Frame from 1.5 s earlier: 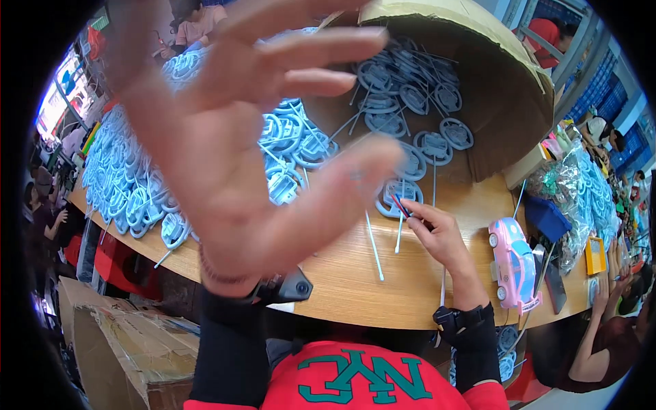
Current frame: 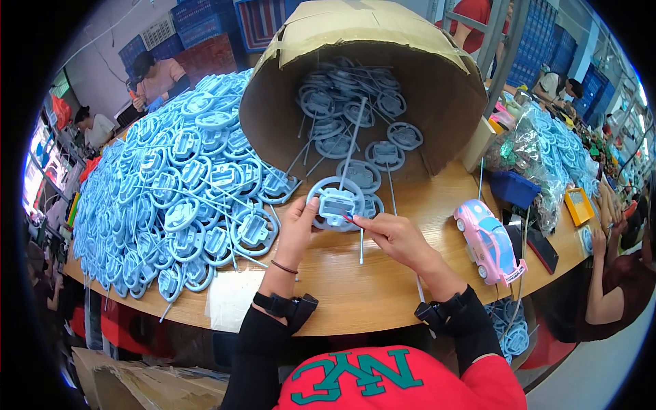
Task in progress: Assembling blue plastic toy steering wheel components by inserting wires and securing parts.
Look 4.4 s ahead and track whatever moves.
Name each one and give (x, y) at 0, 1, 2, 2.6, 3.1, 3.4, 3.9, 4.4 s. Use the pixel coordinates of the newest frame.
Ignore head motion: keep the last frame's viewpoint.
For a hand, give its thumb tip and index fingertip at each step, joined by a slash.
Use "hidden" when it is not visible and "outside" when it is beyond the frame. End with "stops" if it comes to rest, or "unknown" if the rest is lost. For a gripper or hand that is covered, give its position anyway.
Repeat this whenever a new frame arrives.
red and blue wired test probe: (352, 218) (345, 229) (375, 194) (402, 180) (352, 218) (353, 220) (347, 224) (359, 207)
blue toy steering wheel with antenna: (336, 203) (341, 216) hidden hidden hidden hidden hidden hidden
blue toy steering wheel with antenna: (359, 175) (359, 175) (359, 175) (337, 151) (352, 209) (351, 211) (349, 212) (119, 268)
left hand: (314, 200)/(323, 201) (320, 206)/(340, 208) (292, 181)/(281, 152) (318, 171)/(318, 160) (332, 198)/(337, 197) (329, 201)/(336, 201) (327, 198)/(343, 203) (134, 294)/(114, 264)
right hand: (369, 233)/(356, 218) (365, 241)/(347, 227) (385, 210)/(381, 193) (406, 197)/(404, 182) (373, 233)/(358, 220) (372, 234)/(356, 222) (366, 237)/(353, 224) (375, 227)/(365, 211)

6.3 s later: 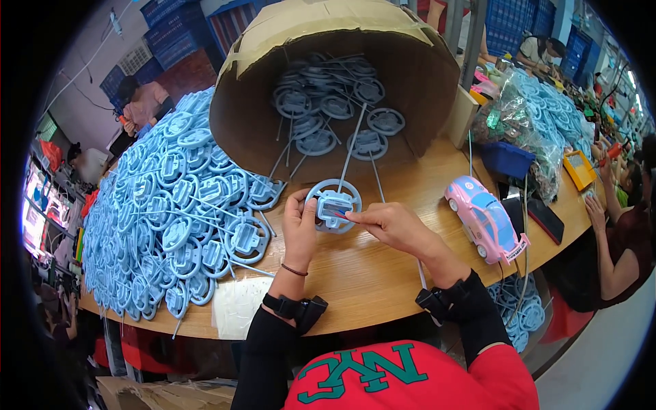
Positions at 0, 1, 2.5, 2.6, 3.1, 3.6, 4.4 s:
red and blue wired test probe: (342, 214) (338, 216) (328, 225) (333, 221) (381, 180) (339, 194) (382, 168)
blue toy steering wheel with antenna: (333, 206) (346, 204) (266, 206) (162, 249) hidden hidden hidden
blue toy steering wheel with antenna: (367, 145) (367, 145) (367, 145) (367, 145) (371, 144) (341, 176) (329, 235)
left hand: (313, 199)/(313, 191) (313, 199)/(329, 199) (245, 217)/(236, 200) (166, 257)/(152, 249) (301, 179)/(302, 162) (311, 177)/(352, 185) (328, 212)/(333, 202)
right hand: (366, 227)/(349, 216) (359, 229)/(343, 220) (347, 238)/(331, 225) (352, 234)/(337, 221) (383, 199)/(382, 181) (355, 215)/(346, 191) (395, 189)/(387, 169)

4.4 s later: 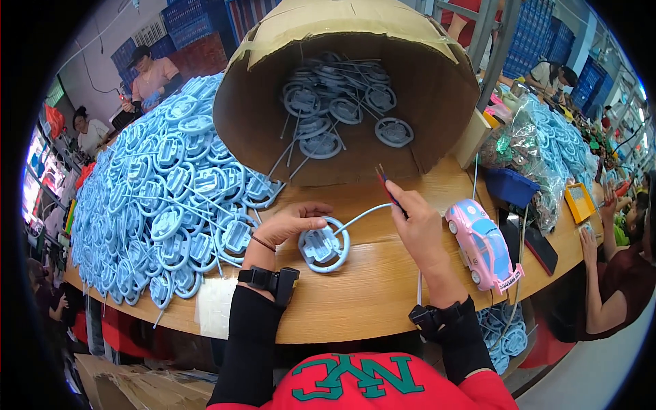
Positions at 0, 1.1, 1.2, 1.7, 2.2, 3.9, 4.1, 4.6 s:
red and blue wired test probe: (386, 182) (350, 218) (348, 218) (344, 216) (337, 215) (348, 207) (350, 205) (369, 191)
blue toy steering wheel with antenna: (324, 244) (350, 207) (347, 207) (345, 204) (153, 246) hidden hidden hidden
blue toy steering wheel with antenna: (320, 145) (320, 145) (320, 145) (320, 145) (320, 145) (369, 219) (380, 222) (380, 222)
left hand: (326, 221)/(331, 210) (329, 197)/(335, 194) (326, 197)/(331, 194) (321, 191)/(337, 194) (153, 266)/(129, 264) (347, 216)/(344, 185) (346, 202)/(343, 184) (330, 150)/(344, 136)
right hand: (397, 205)/(392, 184) (367, 232)/(357, 219) (364, 232)/(352, 219) (359, 231)/(348, 216) (351, 233)/(339, 219) (362, 222)/(355, 207) (363, 222)/(357, 206) (378, 210)/(375, 192)

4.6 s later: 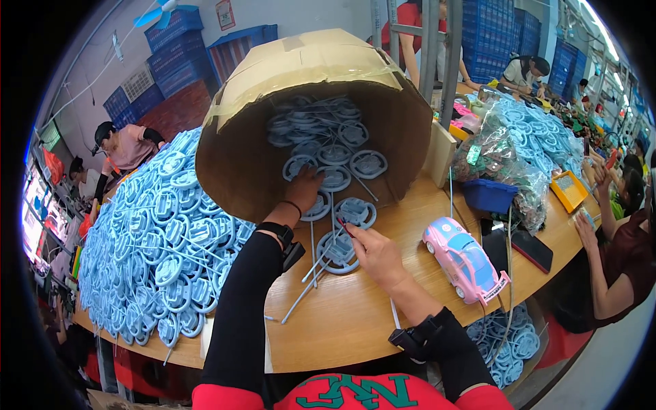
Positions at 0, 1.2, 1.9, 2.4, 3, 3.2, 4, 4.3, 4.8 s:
red and blue wired test probe: (344, 225) (327, 243) (324, 254) (322, 254) (321, 249) (355, 220) (365, 207) (347, 219) (345, 195)
blue toy steering wheel with antenna: (333, 178) (318, 236) (322, 245) (319, 244) (231, 247) (94, 357) hidden hidden hidden
blue toy steering wheel with antenna: (355, 213) (355, 213) (355, 213) (355, 213) (355, 213) (355, 213) (357, 213) (354, 212) (339, 230)
left hand: (311, 190)/(323, 175) (306, 226)/(307, 220) (303, 236)/(309, 234) (300, 235)/(317, 236) (209, 261)/(209, 250) (111, 375)/(88, 353) (313, 294)/(312, 269) (340, 291)/(343, 272) (335, 276)/(327, 250)
right hand: (356, 241)/(350, 226) (345, 256)/(334, 245) (344, 265)/(329, 255) (339, 266)/(327, 256) (338, 260)/(327, 249) (362, 235)/(355, 223) (374, 224)/(363, 202) (358, 229)/(344, 210) (350, 212)/(342, 184)

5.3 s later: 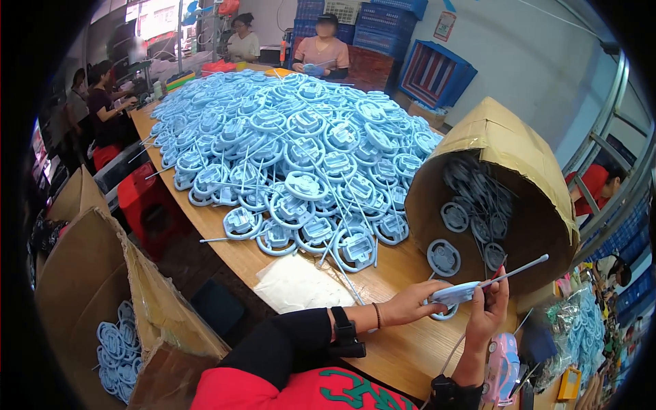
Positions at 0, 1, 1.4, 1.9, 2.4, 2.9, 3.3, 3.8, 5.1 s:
red and blue wired test probe: (498, 274) (428, 295) (420, 293) (423, 292) (425, 295) (458, 292) (448, 291) (461, 292) (424, 295)
blue toy steering wheel with antenna: (456, 293) (431, 287) (423, 286) (430, 284) (429, 287) (305, 186) hidden hidden hidden
blue toy steering wheel with antenna: (443, 310) (443, 310) (443, 310) (443, 310) (443, 310) (443, 310) (436, 299) (445, 300) (423, 282)
left hand: (446, 308)/(454, 289) (421, 273)/(423, 271) (410, 266)/(415, 271) (417, 265)/(424, 276) (416, 268)/(424, 277) (278, 206)/(278, 178) (243, 241)/(285, 201) (421, 351)/(419, 332) (417, 270)/(419, 266)
right hand: (478, 291)/(501, 270) (434, 316)/(434, 299) (429, 314)/(424, 298) (427, 313)/(427, 295) (428, 312)/(427, 299) (454, 305)/(459, 292) (439, 303)/(450, 287) (447, 303)/(462, 284) (432, 314)/(428, 299)

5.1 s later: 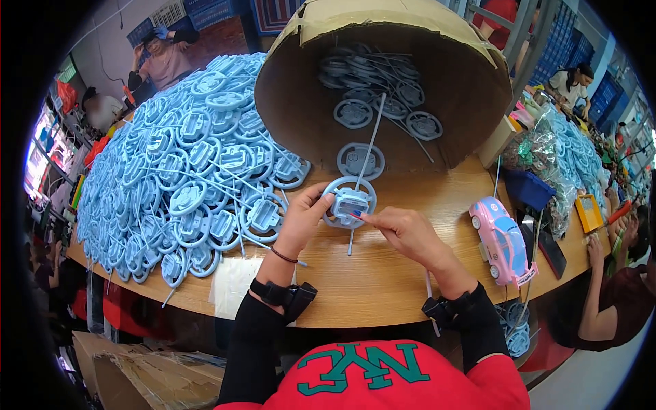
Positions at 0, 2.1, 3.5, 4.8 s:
red and blue wired test probe: (358, 215) (366, 199) (392, 177) (344, 218)
blue toy steering wheel with antenna: (348, 202) (140, 244) hidden hidden
blue toy steering wheel with antenna: (361, 161) (361, 161) (393, 229) (337, 206)
left hand: (332, 196)/(337, 188) (133, 264)/(125, 249) (371, 236)/(380, 227) (320, 197)/(332, 199)
right hand: (380, 229)/(364, 217) (374, 211)/(365, 198) (393, 203)/(391, 168) (364, 228)/(352, 220)

